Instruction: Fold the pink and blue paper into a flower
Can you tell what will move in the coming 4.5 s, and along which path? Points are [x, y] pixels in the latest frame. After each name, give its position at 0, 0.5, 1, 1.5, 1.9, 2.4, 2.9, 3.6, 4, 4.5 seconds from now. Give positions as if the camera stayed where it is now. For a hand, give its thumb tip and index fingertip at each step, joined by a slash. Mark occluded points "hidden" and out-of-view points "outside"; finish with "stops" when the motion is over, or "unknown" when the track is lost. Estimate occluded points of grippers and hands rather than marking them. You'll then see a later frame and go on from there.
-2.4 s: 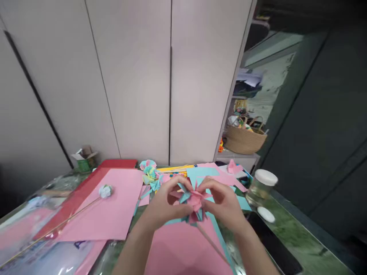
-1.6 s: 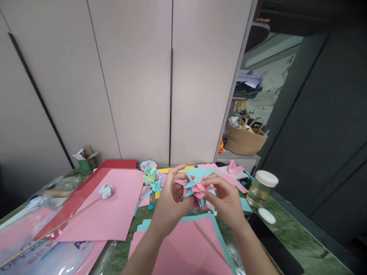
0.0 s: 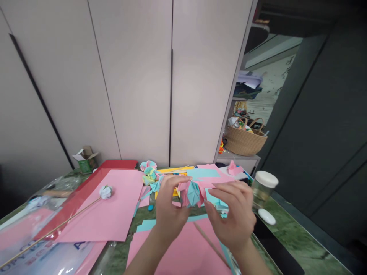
pink and blue paper flower: [194, 192] [193, 195] [192, 194] [192, 192] [190, 187] [194, 189] [192, 198] [193, 206] [193, 207] [195, 208]
left hand: [190, 194]/[190, 181] [187, 194]/[190, 184] [188, 193]/[188, 183] [189, 195]/[189, 182] [192, 191]/[187, 177] [196, 197]/[193, 175] [190, 193]/[194, 179] [193, 207]/[196, 196] [188, 210]/[196, 189] [190, 213]/[198, 192]
right hand: [208, 199]/[209, 192] [209, 198]/[206, 194] [205, 199]/[202, 197] [204, 200]/[201, 200] [213, 194]/[208, 188] [208, 196]/[205, 196] [209, 200]/[206, 195] [199, 205]/[197, 202] [198, 210]/[197, 205] [204, 212]/[202, 203]

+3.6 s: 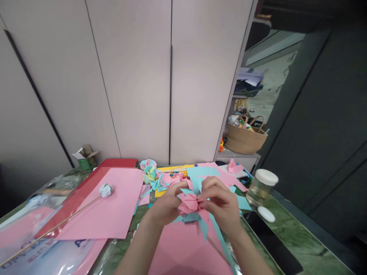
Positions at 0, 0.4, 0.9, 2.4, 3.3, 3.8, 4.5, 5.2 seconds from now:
pink and blue paper flower: [193, 204] [193, 205] [195, 206] [195, 203] [189, 194] [189, 187] [189, 184] [188, 184]
left hand: [193, 206]/[196, 194] [188, 209]/[196, 187] [190, 211]/[198, 191] [181, 209]/[194, 192] [182, 202]/[190, 187] [189, 184]/[191, 178] [191, 189]/[188, 175] [189, 190]/[185, 174]
right hand: [199, 203]/[197, 200] [197, 209]/[197, 203] [204, 210]/[201, 201] [204, 203]/[199, 204] [198, 200]/[193, 202] [206, 193]/[205, 188] [206, 190]/[206, 186] [209, 188]/[202, 182]

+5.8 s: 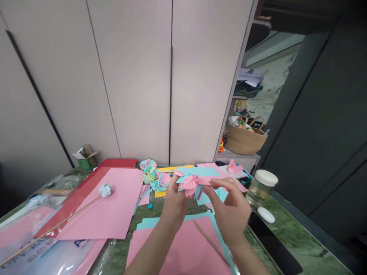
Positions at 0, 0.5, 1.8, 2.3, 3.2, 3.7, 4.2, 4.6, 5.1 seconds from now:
pink and blue paper flower: [189, 183] [191, 190] [196, 193] [198, 190] [201, 192] [194, 178] [196, 184] stops
left hand: [194, 187]/[191, 175] [189, 190]/[183, 182] [192, 195]/[191, 182] [197, 203]/[190, 183] [205, 204]/[192, 183] [188, 185]/[187, 166] [195, 192]/[189, 169] [194, 190]/[188, 169] [192, 190]/[187, 168]
right hand: [208, 187]/[210, 182] [208, 193]/[211, 193] [208, 191]/[201, 185] [213, 189]/[203, 181] [214, 191]/[206, 185] [215, 184]/[218, 171] [215, 185]/[214, 180] [213, 183]/[211, 177] [211, 185]/[207, 179]

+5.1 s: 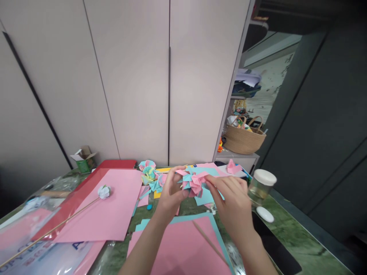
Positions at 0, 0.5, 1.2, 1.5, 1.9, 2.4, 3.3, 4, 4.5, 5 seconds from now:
pink and blue paper flower: [193, 183] [195, 183] [195, 187] [191, 198] [190, 201] [191, 200] [192, 203] [192, 200] stops
left hand: [190, 190]/[185, 169] [195, 191]/[187, 170] [192, 201]/[190, 170] [194, 198]/[196, 186] [190, 194]/[194, 191] [189, 194]/[190, 193] [186, 193]/[186, 196] [188, 196]/[190, 200] [188, 196]/[196, 198] [187, 195]/[193, 198]
right hand: [209, 185]/[205, 180] [212, 182]/[207, 179] [207, 185]/[204, 178] [201, 196]/[191, 191] [201, 199]/[198, 189] [201, 198]/[201, 191] [195, 194]/[194, 180] [198, 196]/[200, 199] [202, 194]/[201, 200] [203, 194]/[201, 200]

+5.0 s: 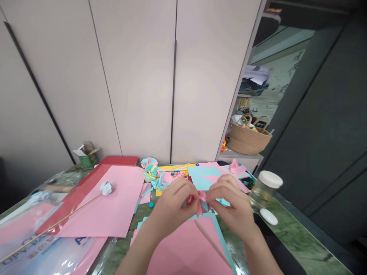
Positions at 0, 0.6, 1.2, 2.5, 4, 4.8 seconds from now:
pink and blue paper flower: [198, 200] [197, 204] [195, 197] [199, 188] [194, 188] [196, 195]
left hand: [193, 196]/[200, 200] [191, 194]/[195, 198] [190, 187]/[194, 192] [191, 195]/[191, 176] [193, 191]/[188, 173] [195, 195]/[190, 188]
right hand: [210, 196]/[208, 203] [202, 193]/[203, 196] [201, 188]/[200, 192] [210, 187]/[208, 183] [208, 187]/[204, 186] [209, 192]/[201, 188]

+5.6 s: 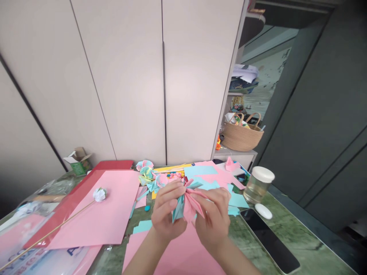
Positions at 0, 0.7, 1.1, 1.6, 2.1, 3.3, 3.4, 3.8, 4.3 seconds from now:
pink and blue paper flower: [188, 201] [189, 201] [187, 193] [182, 192] [182, 192] [180, 182] [181, 181] [182, 184] [164, 176]
left hand: [186, 205]/[175, 203] [186, 201]/[178, 201] [186, 197]/[178, 180] [186, 191]/[172, 181] [186, 192]/[172, 181] [182, 191]/[176, 173] [183, 189]/[177, 172] [179, 188]/[176, 172] [167, 178]/[165, 168]
right hand: [202, 199]/[192, 197] [203, 198]/[194, 196] [199, 187]/[195, 186] [196, 192]/[188, 186] [200, 193]/[190, 187] [193, 188]/[187, 185] [193, 186]/[189, 184] [191, 191]/[186, 193] [200, 178]/[202, 169]

